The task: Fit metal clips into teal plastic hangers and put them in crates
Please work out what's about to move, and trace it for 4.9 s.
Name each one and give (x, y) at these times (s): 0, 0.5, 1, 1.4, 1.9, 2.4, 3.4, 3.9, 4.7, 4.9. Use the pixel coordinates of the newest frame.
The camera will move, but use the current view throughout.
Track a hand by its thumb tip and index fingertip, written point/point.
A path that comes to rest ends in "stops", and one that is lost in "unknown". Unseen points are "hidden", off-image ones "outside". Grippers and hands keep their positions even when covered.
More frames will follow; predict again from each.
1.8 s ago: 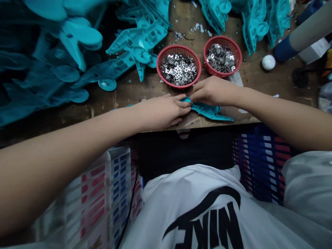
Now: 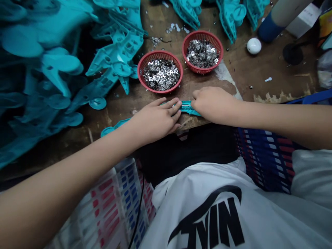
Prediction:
teal plastic hanger: (171, 113) (171, 113) (171, 113) (171, 113) (171, 113) (171, 113) (171, 113) (167, 114) (177, 117) (175, 118)
thin metal tool with blue handle: (189, 106) (190, 107) (186, 90) (184, 89) (183, 94) (183, 88) (177, 87) (180, 109) (186, 108) (188, 87)
left hand: (176, 122)/(182, 115) (174, 120)/(179, 112) (173, 119)/(182, 112) (172, 120)/(183, 113) (172, 121)/(182, 112) (172, 121)/(182, 112) (169, 121)/(181, 112) (173, 123)/(184, 113) (163, 134)/(186, 130) (160, 134)/(174, 119)
right hand: (196, 104)/(195, 108) (199, 102)/(198, 103) (187, 100)/(180, 98) (184, 99)/(179, 98) (187, 103)/(182, 105) (179, 99)/(174, 97) (186, 88)/(175, 91) (183, 108)/(178, 106) (188, 106)/(185, 105) (194, 87)/(189, 84)

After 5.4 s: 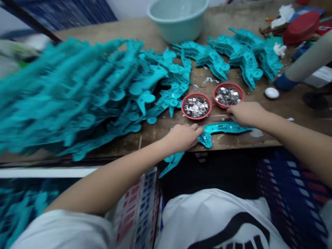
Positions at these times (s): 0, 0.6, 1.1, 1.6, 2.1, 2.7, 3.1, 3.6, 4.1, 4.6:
teal plastic hanger: hidden hidden outside (246, 57) (225, 99) (199, 129) stops
left hand: (195, 139)/(198, 132) (91, 70)/(80, 68) (99, 51)/(89, 42) (213, 115)/(206, 92) (179, 146)/(183, 133) (178, 137)/(178, 129) (183, 139)/(183, 130) (185, 140)/(183, 131) stops
right hand: (231, 115)/(229, 118) (225, 117)/(225, 117) (215, 118)/(208, 120) (255, 91)/(210, 83) (222, 104)/(221, 91) (214, 135)/(201, 120) (217, 129)/(215, 124) (217, 131)/(218, 124) (227, 100)/(222, 100) (224, 100)/(222, 101)

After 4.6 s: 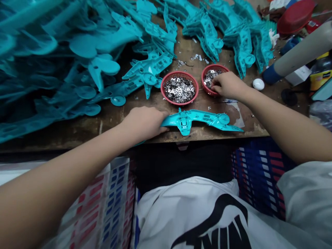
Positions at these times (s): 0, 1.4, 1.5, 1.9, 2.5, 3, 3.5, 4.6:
small metal clip: hidden (204, 109) (205, 111) (207, 114) (204, 113) (203, 109) (194, 103) (196, 110)
left hand: (163, 129)/(161, 120) (176, 118)/(174, 97) (178, 115)/(178, 98) (179, 112)/(178, 101) (182, 111)/(179, 99) (187, 137)/(195, 124) (198, 128)/(201, 109) (191, 132)/(197, 103)
right hand: (212, 87)/(209, 88) (200, 113)/(203, 112) (199, 116)/(204, 114) (199, 118)/(205, 114) (199, 119)/(201, 115) (197, 114)/(202, 112) (188, 106)/(186, 105) (198, 110)/(197, 112)

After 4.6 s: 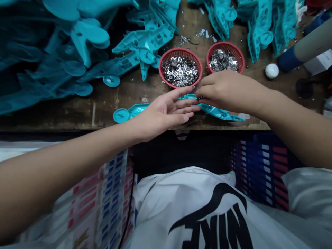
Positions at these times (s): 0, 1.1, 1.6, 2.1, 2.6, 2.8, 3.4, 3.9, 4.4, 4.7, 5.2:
small metal clip: (198, 98) (204, 103) hidden hidden hidden hidden hidden hidden hidden hidden hidden
small metal clip: hidden hidden hidden hidden (190, 73) (195, 74) (202, 79) (192, 87) (186, 102) (189, 100) hidden
left hand: (190, 120)/(199, 88) (181, 121)/(196, 107) (182, 121)/(195, 106) (174, 119)/(189, 104) (179, 122)/(193, 102) (178, 118)/(192, 103) (175, 121)/(190, 108) (192, 109)/(197, 92) (193, 105)/(190, 104) (188, 98)/(182, 100) (178, 78)/(183, 80)
right hand: (200, 97)/(198, 99) (204, 102)/(206, 102) (211, 104)/(212, 108) (180, 76)/(180, 80) (188, 76)/(185, 77) (189, 85)/(192, 80) (194, 87)/(201, 79) (186, 93)/(192, 88) (186, 104)/(184, 105) (190, 98)/(191, 101) (200, 81)/(198, 82)

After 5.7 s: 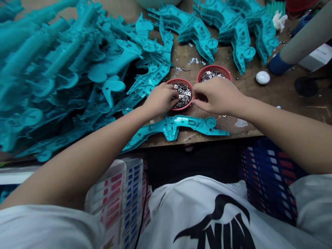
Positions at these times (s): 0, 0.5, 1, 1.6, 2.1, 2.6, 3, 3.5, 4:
thin metal tool with blue handle: (233, 100) (233, 100) (233, 100) (233, 100) (220, 106) (205, 114) (192, 120) (190, 121) (189, 121)
small metal clip: hidden (177, 98) (182, 121) (186, 117) hidden hidden hidden hidden hidden
left hand: (175, 100)/(178, 102) (179, 101)/(176, 104) (190, 121)/(184, 126) (182, 130)/(185, 128) (183, 133)/(188, 126) (175, 129)/(184, 121) (181, 127)/(185, 114) (180, 132)/(190, 114) (181, 131)/(188, 112)
right hand: (192, 101)/(192, 100) (190, 101)/(181, 97) (179, 123)/(180, 121) (192, 118)/(189, 122) (214, 101)/(217, 103) (211, 105)/(216, 104) (196, 120)/(197, 119) (197, 119)/(199, 124) (198, 119)/(199, 122)

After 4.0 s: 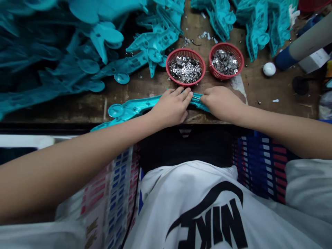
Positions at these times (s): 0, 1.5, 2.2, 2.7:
thin metal tool with blue handle: (198, 98) (203, 93) (201, 89) (197, 90)
left hand: (183, 111)/(192, 93) (181, 113)/(192, 101) (181, 111)/(188, 103) (181, 111)/(188, 103)
right hand: (205, 100)/(203, 105) (202, 85)/(194, 80) (197, 82)/(200, 82) (196, 86)/(195, 87)

